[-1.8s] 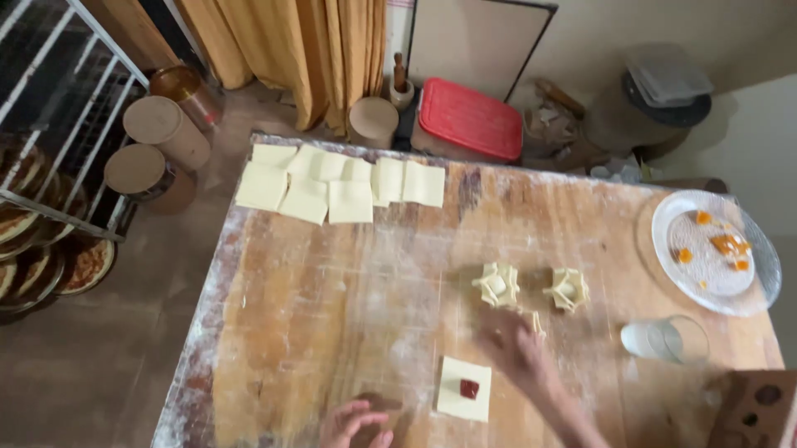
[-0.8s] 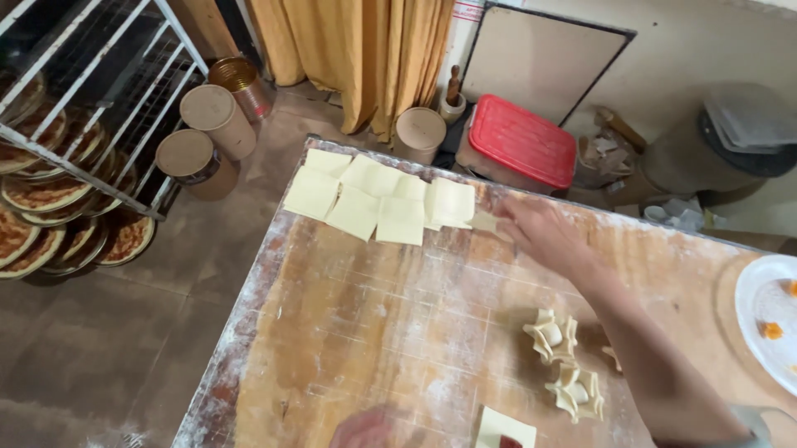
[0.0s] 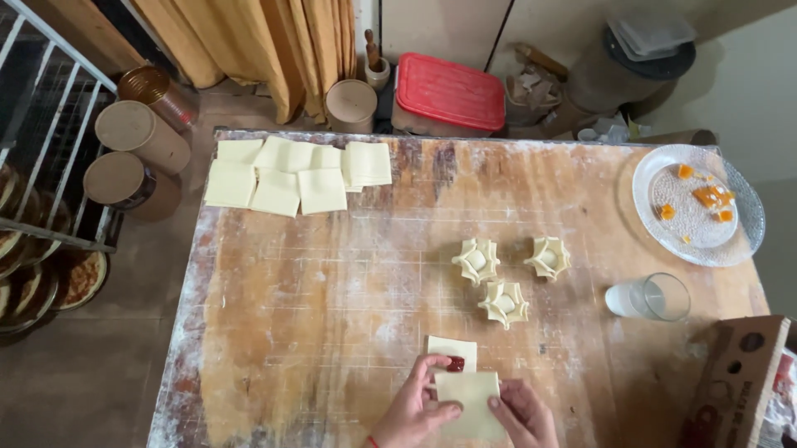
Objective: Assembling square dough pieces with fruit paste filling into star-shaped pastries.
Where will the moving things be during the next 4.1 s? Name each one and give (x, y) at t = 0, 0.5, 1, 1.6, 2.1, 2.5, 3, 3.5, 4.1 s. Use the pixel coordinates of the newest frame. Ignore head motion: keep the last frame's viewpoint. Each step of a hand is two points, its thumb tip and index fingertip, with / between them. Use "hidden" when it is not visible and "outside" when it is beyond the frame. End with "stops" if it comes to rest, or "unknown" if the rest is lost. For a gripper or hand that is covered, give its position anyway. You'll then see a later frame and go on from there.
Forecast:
dough square with red paste filling (star pastry): (452, 353) (452, 353) (457, 365) (458, 365) (455, 366) (458, 365) (459, 368) (459, 388) (477, 403)
pale dough square: (468, 403) (456, 369) (459, 367) (459, 367) (457, 368) (458, 366) (460, 371) (460, 391) (480, 408)
left hand: (459, 407)/(447, 366) (439, 371)/(436, 357) (453, 377)/(455, 354) (446, 391)/(455, 356) (447, 382)/(450, 354) (445, 376)/(455, 350) (429, 358)/(444, 330) (451, 391)/(450, 369) (470, 371)/(468, 366)
right hand: (493, 404)/(494, 392) (477, 370)/(487, 353) (465, 381)/(466, 353) (463, 385)/(461, 355) (467, 384)/(466, 350) (464, 376)/(463, 350) (472, 361)/(468, 335) (478, 377)/(474, 363) (507, 415)/(500, 390)

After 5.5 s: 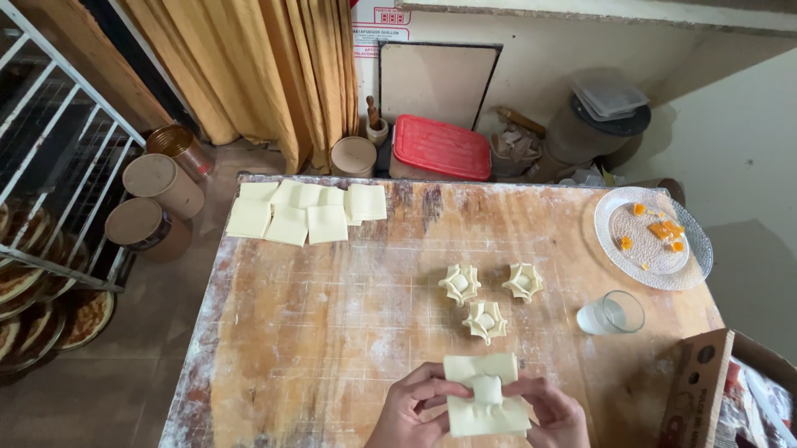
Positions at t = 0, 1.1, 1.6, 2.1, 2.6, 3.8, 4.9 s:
dough square with red paste filling (star pastry): (484, 393) (482, 403) (485, 394) (439, 354) (468, 364) (468, 405) (424, 340)
left hand: (465, 416)/(468, 397) (460, 422)/(451, 387) (466, 394)/(460, 358) (416, 342)/(446, 341) (438, 362)/(452, 334) (443, 416)/(426, 383) (408, 349)/(412, 320)
right hand: (514, 418)/(512, 390) (511, 413)/(520, 385) (511, 407)/(524, 390) (502, 391)/(507, 360) (491, 388)/(493, 372) (493, 409)/(506, 389) (456, 345)/(445, 313)

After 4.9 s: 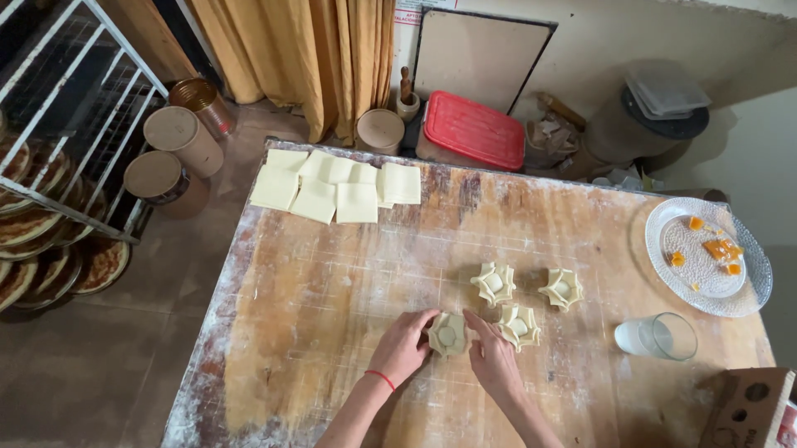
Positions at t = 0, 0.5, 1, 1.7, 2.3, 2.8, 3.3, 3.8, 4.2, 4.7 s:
dough square with red paste filling (star pastry): (447, 335) (449, 333) (448, 330) (449, 333) (452, 314) stops
cardboard box of quince paste: (756, 411) (756, 411) (756, 411) (756, 411) (756, 411) (756, 411) (756, 411) (756, 411) (756, 411) outside
left hand: (430, 343)/(436, 313) (439, 356)/(436, 317) (445, 346)/(436, 325) (420, 341)/(431, 311) (433, 318)/(441, 290) (399, 344)/(400, 318) outside/(561, 444) outside outside outside
right hand: (479, 343)/(471, 309) (482, 349)/(466, 314) (459, 338)/(466, 319) (468, 348)/(472, 323) (475, 325)/(472, 312) (575, 401)/(578, 384) outside outside outside outside

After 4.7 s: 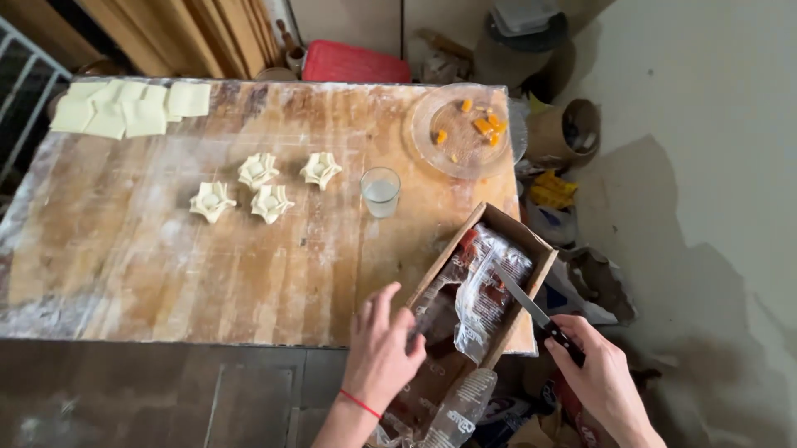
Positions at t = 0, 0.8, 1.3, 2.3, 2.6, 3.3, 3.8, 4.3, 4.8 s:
black-handled knife: (538, 314) (564, 335) (566, 337) (517, 308) (508, 309) (505, 311) (531, 339) (563, 328) (558, 304)
cardboard box of quince paste: (463, 317) (462, 320) (465, 319) (492, 292) stops
left hand: (417, 339)/(406, 327) (415, 369)/(400, 365) (403, 367)/(403, 370) (483, 289)/(471, 273) (482, 282)/(473, 271) (480, 279)/(471, 271) (496, 272)/(484, 263) (494, 274)/(483, 270) (484, 258)/(478, 258)
right hand: (551, 344)/(560, 321) (579, 365)/(582, 337) (581, 368)/(586, 341) (535, 351)/(531, 315) (527, 351)/(521, 315) (521, 346)/(516, 311) (554, 372)/(552, 342) (582, 364)/(586, 334) (574, 346)/(576, 313)

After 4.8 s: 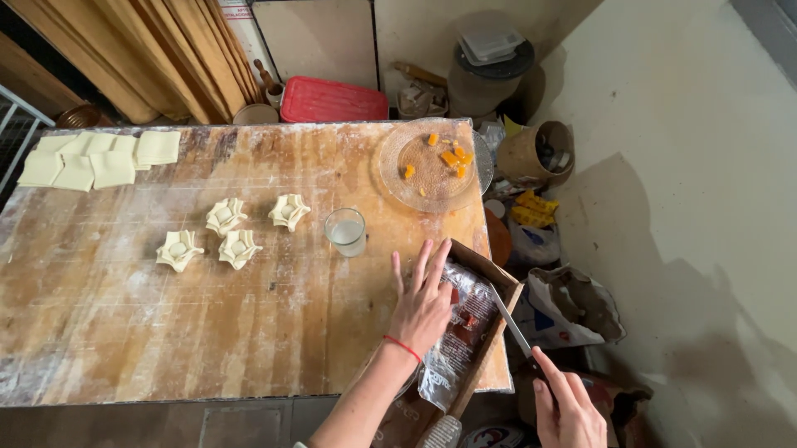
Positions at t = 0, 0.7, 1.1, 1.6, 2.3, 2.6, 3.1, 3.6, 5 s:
pale dough square: (112, 169) (112, 169) (112, 169) (112, 169) (112, 169) (112, 169) (102, 181) (57, 203) (215, 323)
black-handled knife: (522, 341) (521, 344) (506, 340) (478, 321) hidden hidden hidden hidden (440, 311)
left hand: (445, 297)/(439, 297) (459, 326)/(445, 309) (449, 321)/(437, 313) (451, 326)/(441, 301) (275, 336)/(270, 332) (111, 354)/(106, 329) (111, 378)/(122, 361) (110, 335)/(150, 328) (208, 390)/(212, 378)
right hand: (539, 385)/(539, 350) (539, 385)/(538, 351) (519, 375)/(525, 344) (482, 354)/(491, 326) (398, 330)/(402, 305) (182, 246)/(188, 232) (132, 182)/(125, 167) (93, 211)/(92, 207) (334, 261)/(361, 252)

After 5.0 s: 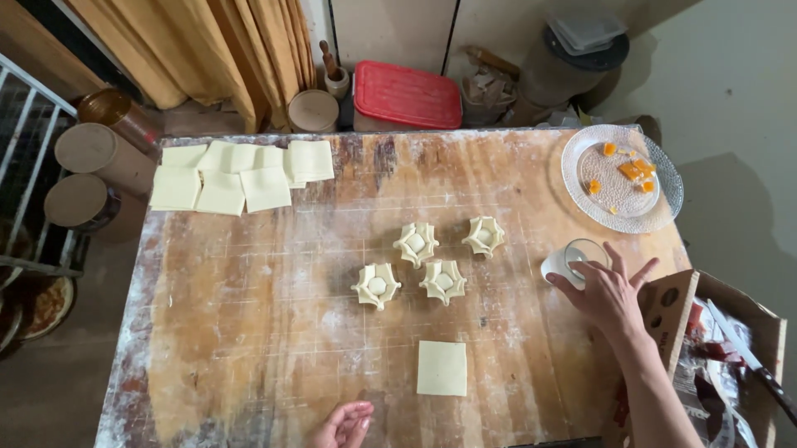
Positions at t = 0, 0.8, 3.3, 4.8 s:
left hand: (365, 420)/(364, 406) (354, 420)/(356, 408) (377, 407)/(375, 392) unknown
right hand: (549, 285)/(571, 273) (443, 400)/(450, 352) (630, 377)/(627, 345) (292, 177)/(283, 151)

